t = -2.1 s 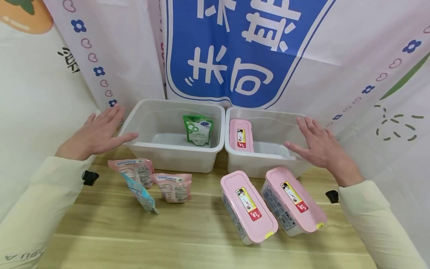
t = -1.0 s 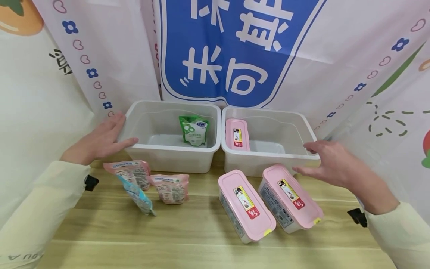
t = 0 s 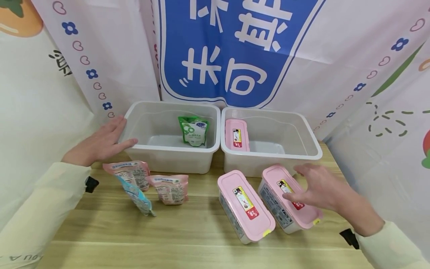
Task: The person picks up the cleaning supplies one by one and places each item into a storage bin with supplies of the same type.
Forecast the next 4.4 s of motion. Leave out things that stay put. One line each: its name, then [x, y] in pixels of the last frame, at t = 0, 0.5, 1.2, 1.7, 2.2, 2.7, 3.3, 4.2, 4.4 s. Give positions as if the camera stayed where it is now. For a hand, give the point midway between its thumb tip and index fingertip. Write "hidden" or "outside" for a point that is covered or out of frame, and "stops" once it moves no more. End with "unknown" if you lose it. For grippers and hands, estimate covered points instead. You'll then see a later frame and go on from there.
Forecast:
white box with pink lid: [289, 200] [289, 200] [289, 200] [288, 199] [288, 199] [287, 198] [289, 197] [297, 191] [299, 188]

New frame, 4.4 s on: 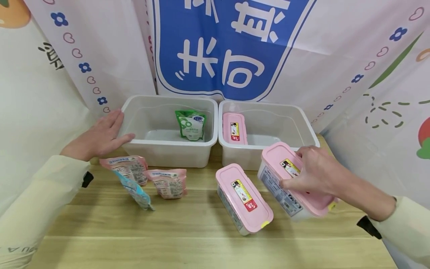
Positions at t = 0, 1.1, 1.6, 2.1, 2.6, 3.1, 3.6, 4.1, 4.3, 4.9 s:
white box with pink lid: [297, 181] [309, 150] [303, 137] [294, 128] [288, 117] [284, 109] [276, 106] [271, 114] [269, 116] [265, 123]
right hand: [283, 176] [293, 142] [288, 127] [278, 119] [274, 108] [270, 98] [264, 94] [258, 102] [256, 107] [252, 117]

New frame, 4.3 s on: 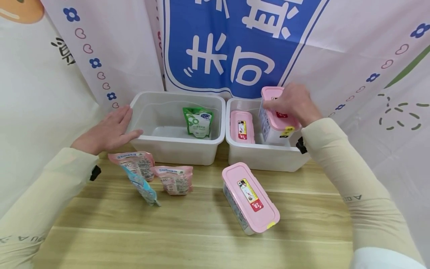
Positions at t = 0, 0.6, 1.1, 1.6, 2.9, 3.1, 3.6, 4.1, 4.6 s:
white box with pink lid: [279, 115] [274, 122] [271, 124] [269, 127] stops
right hand: [265, 105] [261, 115] [260, 121] [257, 121] [255, 128] [256, 129] [257, 130] [261, 131] [269, 126]

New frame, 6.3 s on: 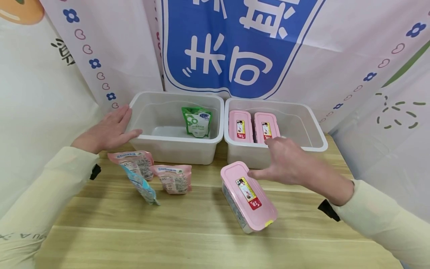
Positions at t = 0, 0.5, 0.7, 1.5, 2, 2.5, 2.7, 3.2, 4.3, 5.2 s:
white box with pink lid: [248, 198] [248, 198] [248, 198] [248, 197] [248, 197] [249, 196] [250, 196] [254, 194] [263, 189] [277, 173]
right hand: [251, 160] [244, 171] [244, 182] [241, 192] [238, 197] [238, 195] [239, 196] [244, 193] [253, 187] [266, 168]

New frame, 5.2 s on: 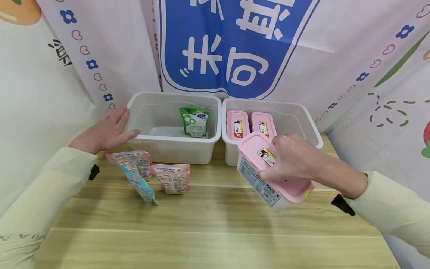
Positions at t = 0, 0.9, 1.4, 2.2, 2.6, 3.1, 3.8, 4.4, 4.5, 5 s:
white box with pink lid: [274, 171] [289, 152] [295, 140] [298, 129] [302, 123] [306, 116] [308, 110] [302, 113] [301, 114] [297, 121]
right hand: [263, 165] [274, 146] [278, 132] [285, 120] [288, 115] [293, 106] [297, 99] [291, 105] [290, 107] [285, 114]

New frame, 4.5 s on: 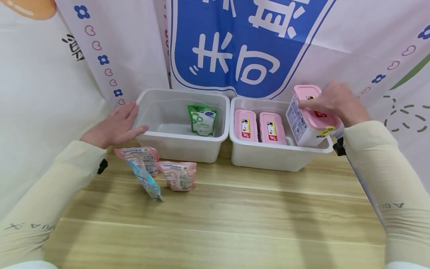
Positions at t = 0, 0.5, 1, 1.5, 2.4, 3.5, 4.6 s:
white box with pink lid: [312, 116] [308, 122] [304, 126] [301, 128] [299, 130] stops
right hand: [301, 108] [296, 115] [291, 122] [288, 127] [284, 128] [282, 132] [284, 135]

